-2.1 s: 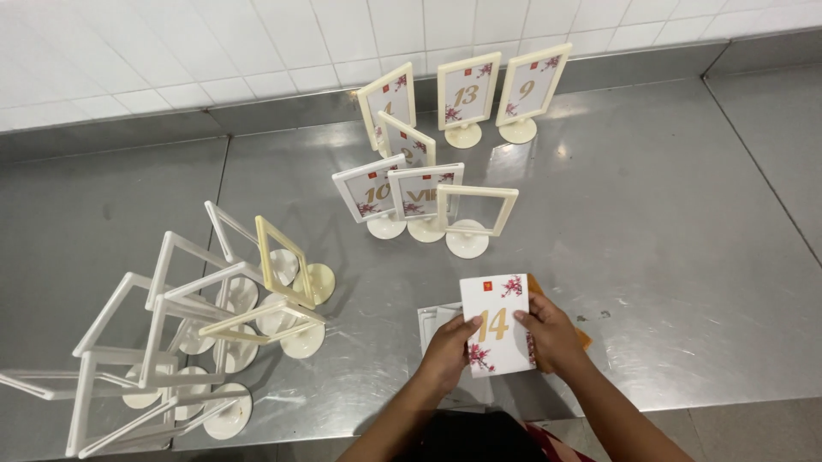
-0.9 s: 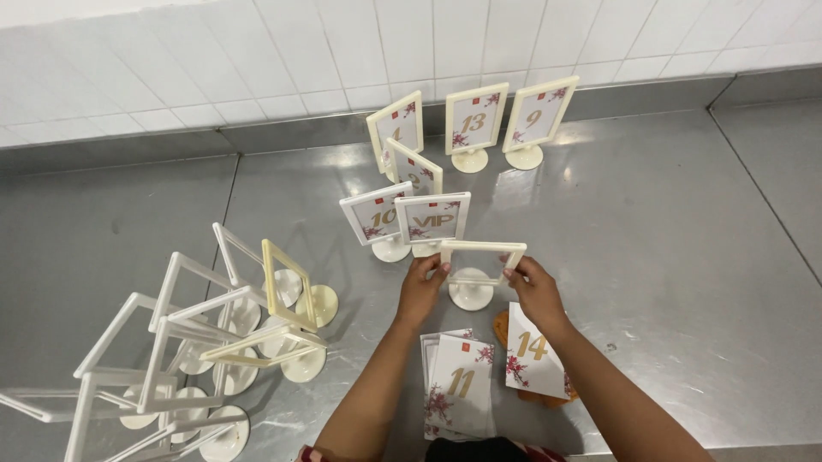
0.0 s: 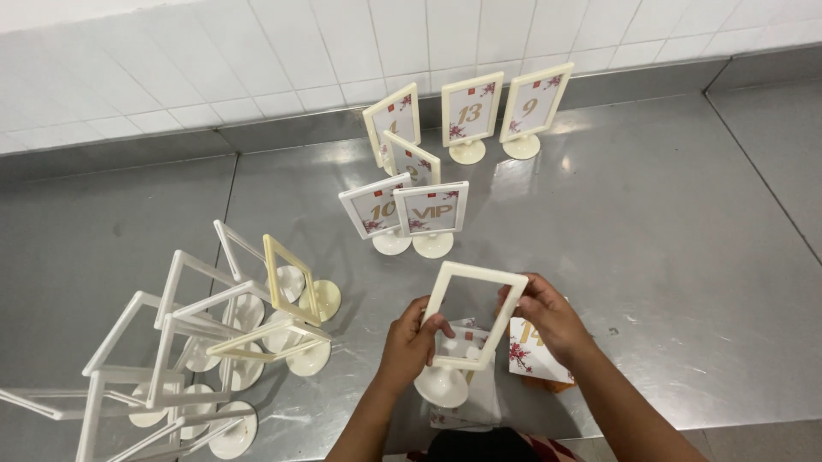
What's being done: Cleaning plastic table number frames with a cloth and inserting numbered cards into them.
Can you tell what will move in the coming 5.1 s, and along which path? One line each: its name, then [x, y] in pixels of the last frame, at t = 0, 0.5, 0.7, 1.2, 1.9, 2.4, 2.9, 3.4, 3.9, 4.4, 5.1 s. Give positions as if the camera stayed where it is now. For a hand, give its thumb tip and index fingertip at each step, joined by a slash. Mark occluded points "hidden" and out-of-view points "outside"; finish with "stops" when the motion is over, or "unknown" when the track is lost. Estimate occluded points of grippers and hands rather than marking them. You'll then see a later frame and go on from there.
number 14 card: [539, 343] [542, 326] [573, 268] [550, 249] [530, 265] [515, 273] [500, 296] [494, 308] [488, 311] [478, 255] [470, 266]
cream plastic stand frame: [471, 317] [462, 321] [458, 329] [469, 354] [472, 357] [472, 355] [473, 350] [479, 342] [474, 338] [471, 277] [469, 266]
left hand: [440, 315]/[444, 299] [437, 323]/[439, 302] [430, 330]/[435, 310] [442, 347]/[451, 327] [445, 349]/[454, 329] [444, 348]/[453, 328] [441, 339]/[451, 322] [450, 333]/[458, 321] [446, 331]/[453, 318] [441, 283]/[443, 270] [445, 277]/[442, 268]
right hand: [520, 299]/[510, 288] [567, 326]/[572, 294] [598, 289]/[598, 280] [572, 267]/[573, 254] [555, 280]/[554, 268] [558, 271]/[566, 238] [542, 284]/[542, 260] [544, 283]/[535, 269] [535, 289]/[531, 274] [493, 285]/[489, 273] [487, 276]/[483, 270]

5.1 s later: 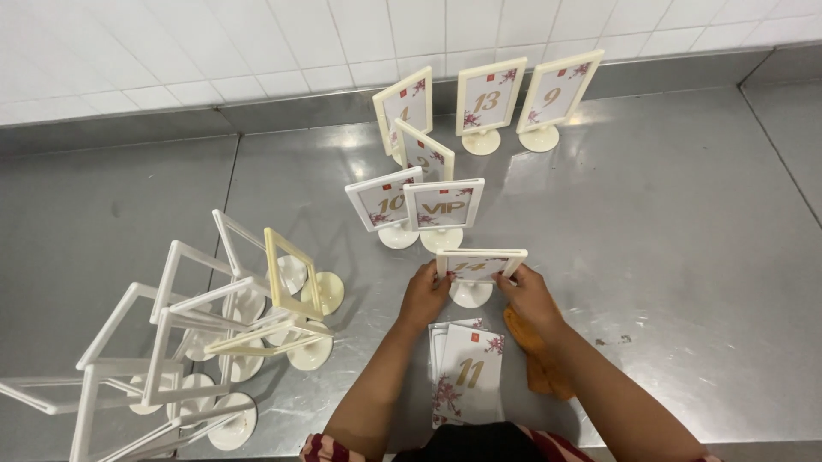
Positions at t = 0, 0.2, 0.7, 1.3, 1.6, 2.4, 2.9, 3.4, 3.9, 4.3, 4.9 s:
number 14 card: [479, 267] [479, 265] [479, 264] [479, 260] [490, 224] stops
cream plastic stand frame: [479, 267] [479, 265] [479, 265] [479, 261] [490, 226] stops
orange cloth: [539, 358] [539, 358] [539, 358] [539, 358] [539, 358] [539, 358] [539, 358] [545, 330] [516, 325] [514, 319] [491, 339]
clear plastic sheet: hidden hidden hidden hidden hidden [468, 368] [486, 351] [470, 346] [487, 336] [494, 335] [488, 330]
left hand: [452, 275]/[450, 266] [452, 274]/[448, 267] [451, 273]/[448, 263] [456, 294]/[436, 265] [466, 280]/[445, 236] [458, 344]/[458, 323] [469, 328]/[492, 300] [438, 315]/[474, 299] [452, 316]/[499, 304] [459, 326]/[490, 312] [447, 319]/[488, 303]
right hand: [496, 276]/[491, 269] [495, 275]/[493, 270] [486, 275]/[497, 264] [499, 296]/[513, 265] [507, 270]/[524, 232] [483, 348]/[488, 326] [531, 301]/[529, 282] [552, 331]/[547, 295] [511, 348]/[500, 308] [519, 338]/[500, 299] [505, 360]/[481, 327]

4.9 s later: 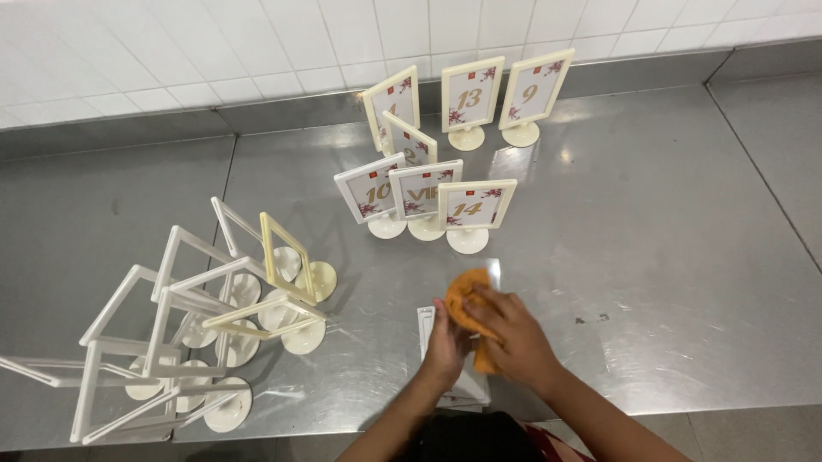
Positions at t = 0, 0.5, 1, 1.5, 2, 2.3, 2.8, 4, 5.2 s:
orange cloth: [473, 311] [454, 325] [452, 325] [456, 330] [455, 331] [477, 307] [482, 300] [471, 304] [469, 314]
clear plastic sheet: [473, 311] [459, 321] [450, 319] [449, 318] [448, 320] [456, 321] [465, 323] [465, 320] [455, 322]
left hand: [433, 299]/[473, 286] [414, 288]/[462, 273] [409, 285]/[449, 268] [412, 282]/[447, 265] [403, 284]/[446, 264] [416, 290]/[458, 271] [424, 296]/[467, 279] [430, 293]/[480, 283] [417, 287]/[460, 271]
right hand: [488, 336]/[464, 303] [479, 351]/[448, 321] [479, 357]/[446, 327] [482, 361]/[449, 336] [482, 358]/[450, 333] [494, 335]/[471, 305] [498, 325]/[478, 292] [488, 333]/[464, 301] [489, 343]/[465, 313]

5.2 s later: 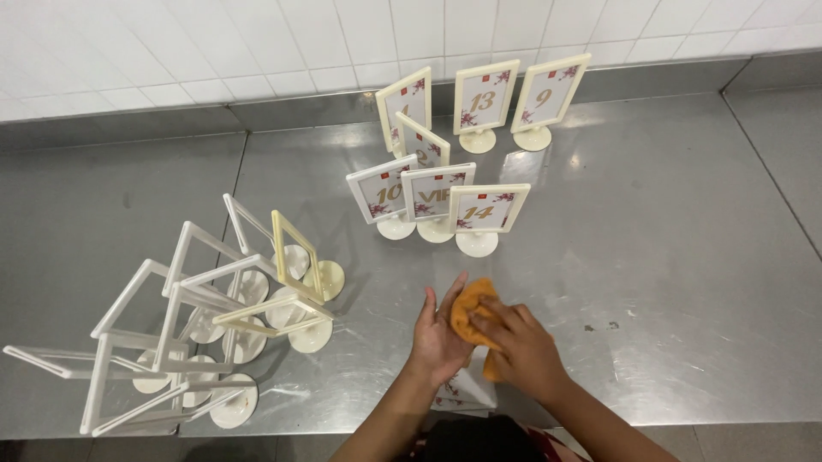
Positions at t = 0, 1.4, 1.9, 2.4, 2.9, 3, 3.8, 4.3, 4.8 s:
orange cloth: [477, 317] [536, 311] [546, 317] [546, 317] [531, 305] [504, 303] [476, 313] [478, 319] [462, 343]
clear plastic sheet: [462, 325] [461, 332] [478, 332] [458, 330] [459, 319] [466, 319] [482, 319] [485, 322] [463, 331]
left hand: [425, 288]/[468, 274] [456, 307]/[473, 294] [467, 307]/[447, 288] [427, 298]/[453, 282] [431, 299]/[460, 283] [433, 300]/[467, 286] [437, 301]/[481, 288] [442, 306]/[487, 295] [419, 296]/[468, 280]
right hand: [495, 347]/[473, 316] [517, 328]/[524, 298] [512, 331]/[512, 292] [483, 351]/[479, 316] [537, 312]/[535, 274] [512, 328]/[501, 289] [495, 341]/[470, 307] [500, 344]/[474, 313] [490, 370]/[458, 339]

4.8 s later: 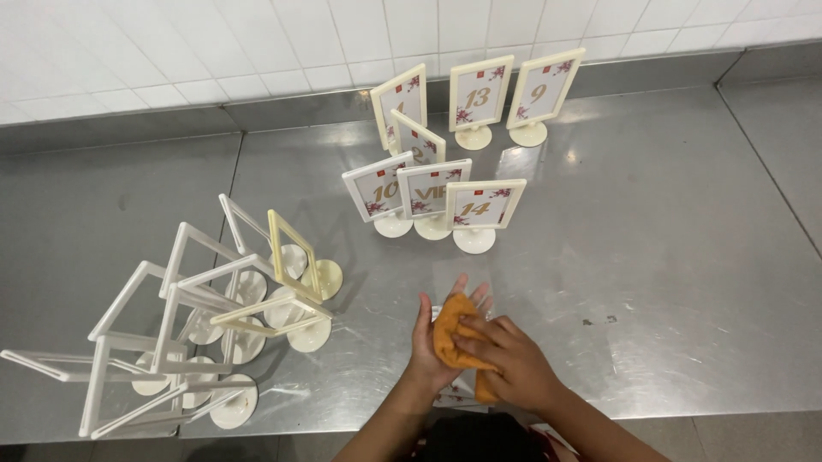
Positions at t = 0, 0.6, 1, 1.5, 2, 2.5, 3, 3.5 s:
orange cloth: [461, 338] [478, 317] [461, 347] [470, 344] [479, 319] [492, 301] [480, 312] [528, 312]
clear plastic sheet: [462, 326] [457, 325] [453, 324] [449, 322] [463, 329] [472, 327] [464, 324] [418, 316]
left hand: [418, 293]/[467, 275] [422, 293]/[467, 276] [412, 285]/[449, 266] [407, 285]/[444, 265] [427, 297]/[479, 282] [441, 296]/[490, 294] [430, 294]/[478, 288] [409, 288]/[419, 265]
right hand: [489, 364]/[457, 334] [497, 347]/[473, 315] [493, 373]/[458, 347] [500, 366]/[468, 342] [501, 349]/[477, 318] [504, 328]/[485, 293] [493, 343]/[473, 310] [512, 336]/[512, 298]

